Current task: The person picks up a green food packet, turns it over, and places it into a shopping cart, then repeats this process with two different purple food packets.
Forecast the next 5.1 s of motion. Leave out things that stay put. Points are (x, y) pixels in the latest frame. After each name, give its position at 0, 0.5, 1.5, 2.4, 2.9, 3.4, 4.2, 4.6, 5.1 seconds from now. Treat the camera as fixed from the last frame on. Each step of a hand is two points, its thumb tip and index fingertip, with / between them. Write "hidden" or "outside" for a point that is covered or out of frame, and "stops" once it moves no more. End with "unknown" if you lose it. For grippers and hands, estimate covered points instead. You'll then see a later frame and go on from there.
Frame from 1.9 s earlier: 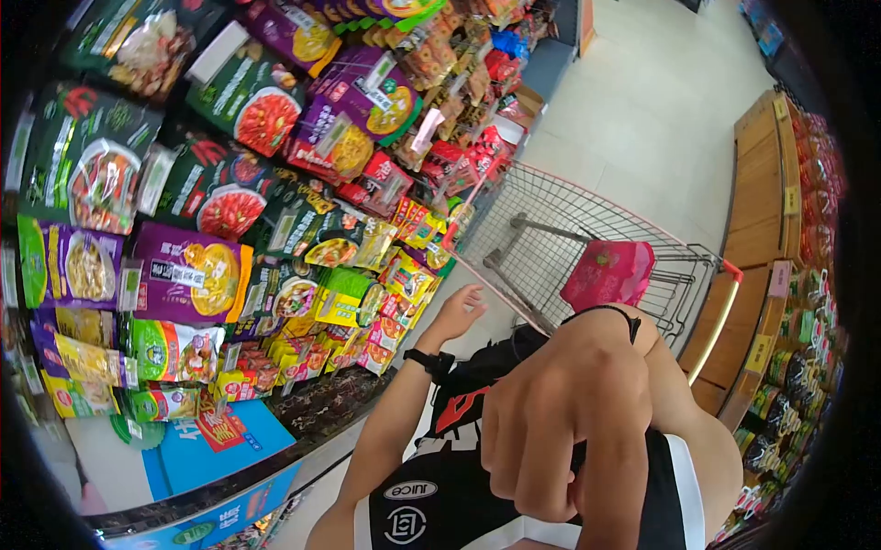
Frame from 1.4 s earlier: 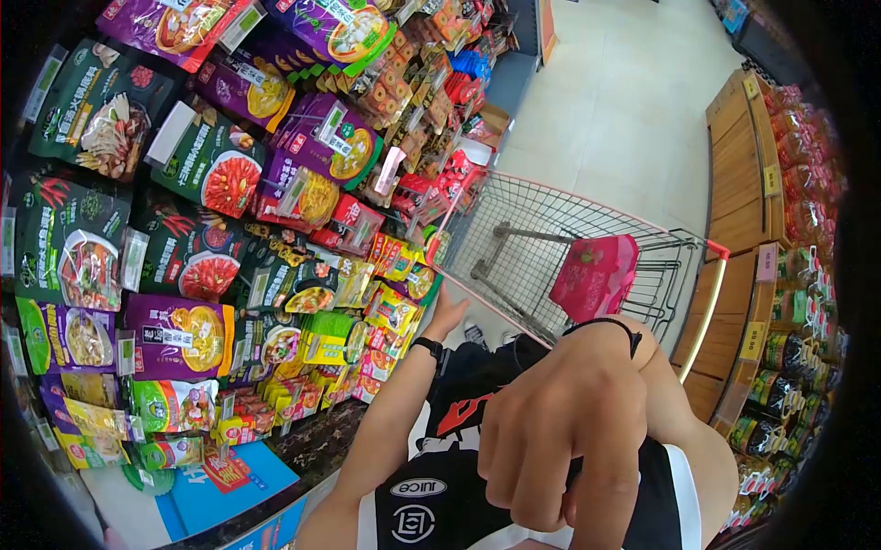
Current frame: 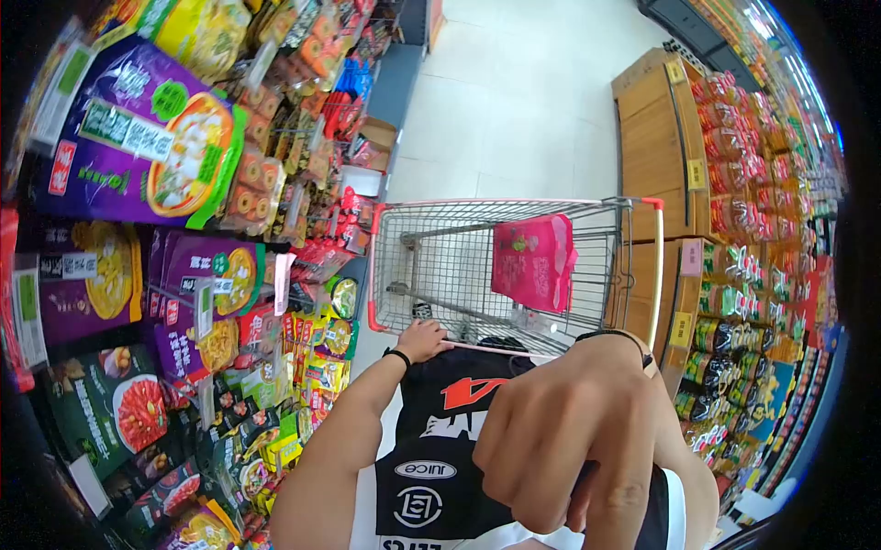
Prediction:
purple and green seasoning packet: (145, 137) (145, 137) (145, 137) (145, 137) (145, 137) (146, 148) (139, 141) (132, 145) (193, 163)
wire shopping cart with red trim: (509, 275) (577, 250) (524, 142) (524, 101) (523, 119) (504, 140) (510, 160) stops
left hand: (450, 348)/(441, 339) (480, 327)/(470, 318) (462, 211)/(448, 193) (452, 196)/(435, 185) (186, 176)/(143, 223) (187, 184)/(166, 198) (193, 169)/(164, 169) (175, 189)/(146, 181) (246, 221)/(215, 208)
right hand: (723, 533)/outside (717, 358)/(713, 330) (534, 205)/(527, 195) (528, 187)/(517, 186) (522, 194)/(513, 193) (520, 200)/(518, 195) (512, 216)/(514, 218) stops

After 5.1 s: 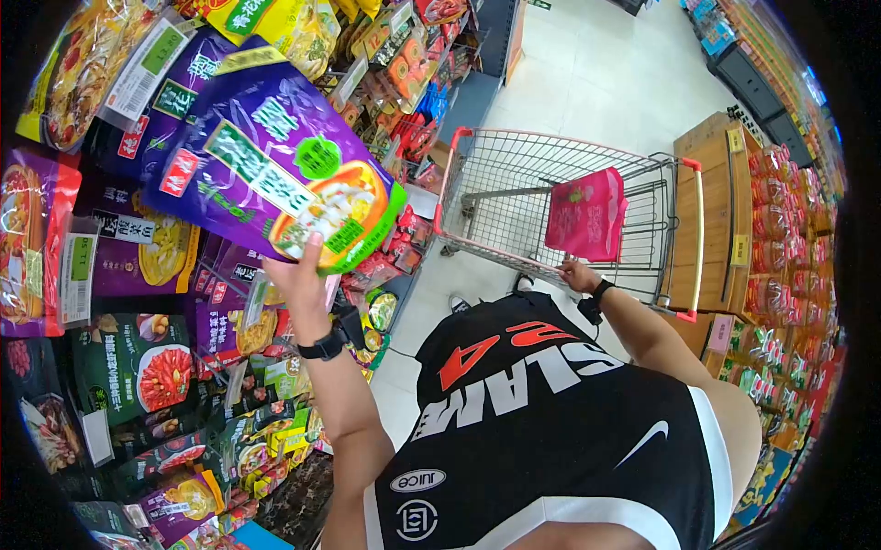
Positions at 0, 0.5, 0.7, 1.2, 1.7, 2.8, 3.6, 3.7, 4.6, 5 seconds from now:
purple and green seasoning packet: (275, 165) (463, 248) (497, 266) (519, 268) (534, 194) (484, 152) (492, 161) (489, 161) (487, 181) (487, 181)
purple and green seasoning packet: (168, 107) (168, 107) (168, 107) (168, 107) (168, 107) (168, 107) (168, 107) (168, 107) (219, 120) (214, 120)
left hand: (320, 234)/(289, 213) (441, 289)/(428, 270) (462, 297)/(455, 276) (498, 294)/(494, 272) (502, 260)/(486, 224) (477, 278)/(471, 274) (484, 283)/(477, 276) (480, 281)/(474, 273) (259, 162)/(208, 191) (253, 157)/(222, 170)
right hand: (560, 275)/(556, 270) (562, 280)/(562, 281) (561, 276)/(558, 259) (550, 291)/(545, 235) (573, 211)/(567, 192) (493, 159)/(490, 160) (501, 164)/(500, 165) (497, 169)/(499, 161) (581, 219)/(580, 217) (575, 235)/(572, 234)

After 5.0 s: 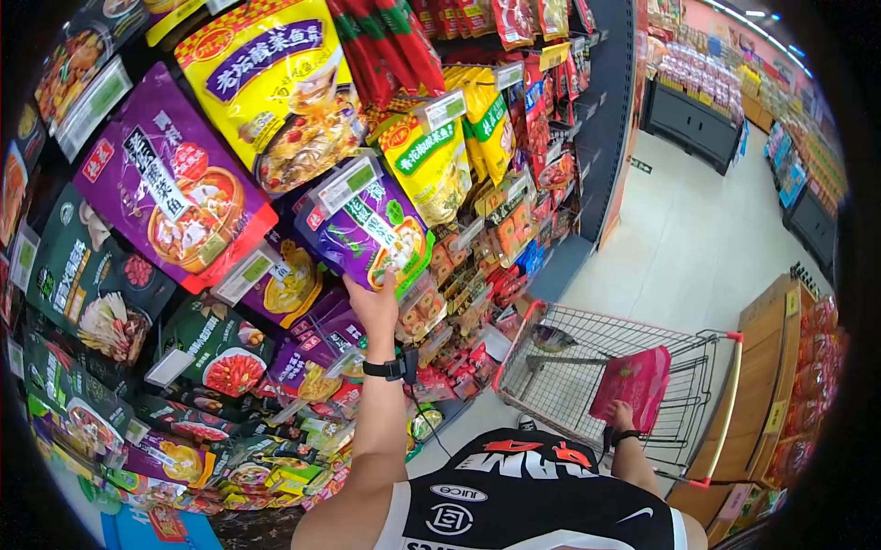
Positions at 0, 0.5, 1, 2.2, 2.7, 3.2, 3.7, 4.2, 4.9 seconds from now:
purple and green seasoning packet: (369, 227) (375, 248) (479, 304) (583, 315) (589, 317) (532, 330) (536, 344) (564, 352) (544, 327)
left hand: (389, 267)/(363, 264) (370, 283)/(359, 271) (454, 347)/(449, 329) (592, 396)/(592, 343) (590, 398)/(592, 341) (476, 371)/(494, 350) (478, 376)/(489, 365) (479, 391)/(486, 393) (486, 412)/(487, 413)
right hand: (614, 399)/(612, 398) (605, 393)/(603, 394) (598, 323)/(591, 320) (597, 346)/(571, 330) (610, 344)/(578, 327) (567, 353)/(574, 330) (581, 316)/(575, 320) (577, 354)/(580, 356) (553, 335)/(556, 334)

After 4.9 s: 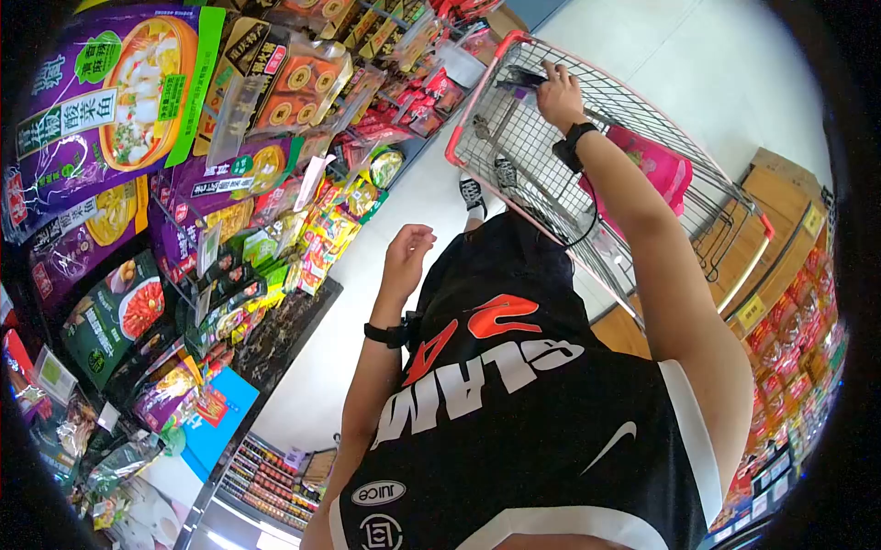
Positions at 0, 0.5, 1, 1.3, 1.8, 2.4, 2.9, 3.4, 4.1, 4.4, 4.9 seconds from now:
purple and green seasoning packet: (520, 91) (520, 91) (520, 91) (520, 91) (520, 91) (520, 91) (520, 91) (520, 91) (529, 109) (563, 107) (554, 104)
purple and green seasoning packet: (527, 77) (525, 71) (528, 73) (528, 75) (534, 68) (536, 78) (544, 68) (543, 69) (548, 116) (557, 126) (557, 124)
left hand: (429, 235)/(431, 232) (442, 235)/(441, 231) (449, 238)/(445, 232) (451, 240)/(447, 232) (454, 243)/(449, 235) (461, 242)/(455, 234) (464, 243)/(459, 236) (466, 233)/(460, 225) (464, 236)/(459, 228) (465, 229)/(461, 224) (501, 102)/(480, 78)
right hand: (542, 92)/(547, 89) (546, 91)/(551, 87) (546, 90)/(551, 88) (544, 93)/(553, 92) (527, 87)/(555, 76) (549, 92)/(552, 92) (537, 102)/(548, 90) (543, 98)/(543, 94) (560, 119)/(557, 116) (586, 133)/(584, 139) (580, 133)/(574, 142)

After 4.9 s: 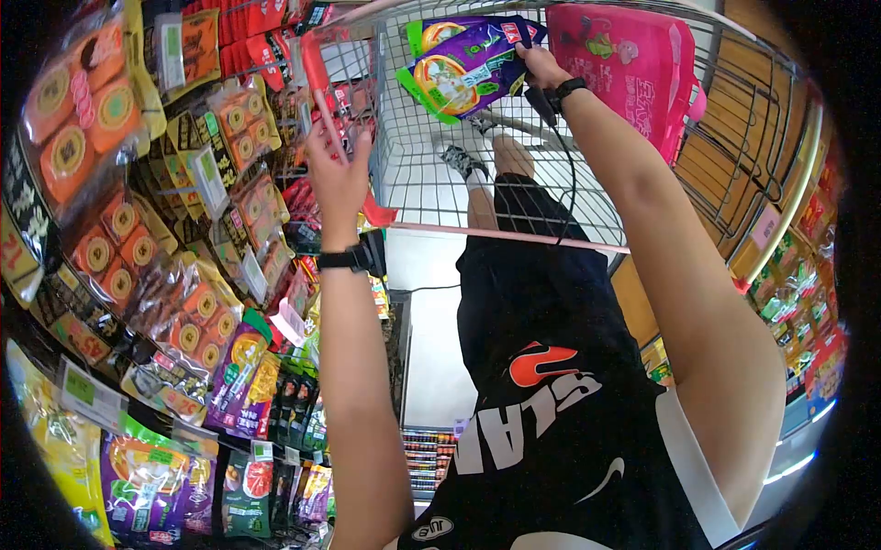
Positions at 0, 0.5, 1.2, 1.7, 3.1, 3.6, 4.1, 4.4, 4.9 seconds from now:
purple and green seasoning packet: (454, 37) (481, 26) (481, 26) (475, 59) (431, 59) hidden hidden hidden hidden
purple and green seasoning packet: (471, 70) (506, 75) (475, 46) (473, 44) (428, 43) (438, 60) stops
left hand: (366, 136)/(325, 126) (370, 113)/(339, 119) (374, 116)/(323, 110) (449, 69)/(414, 65) (402, 64)/(354, 52) (450, 116)/(437, 98) (433, 328)/(425, 310) (380, 375)/(362, 361) (379, 380)/(365, 371)
right hand: (513, 44)/(515, 55) (553, 67)/(548, 67) (457, 78)/(459, 59) (509, 45)/(527, 41) (484, 59)/(492, 37) (516, 76)/(527, 62) (446, 180)/(450, 182) (262, 541)/(227, 518) (134, 458)/(135, 429)

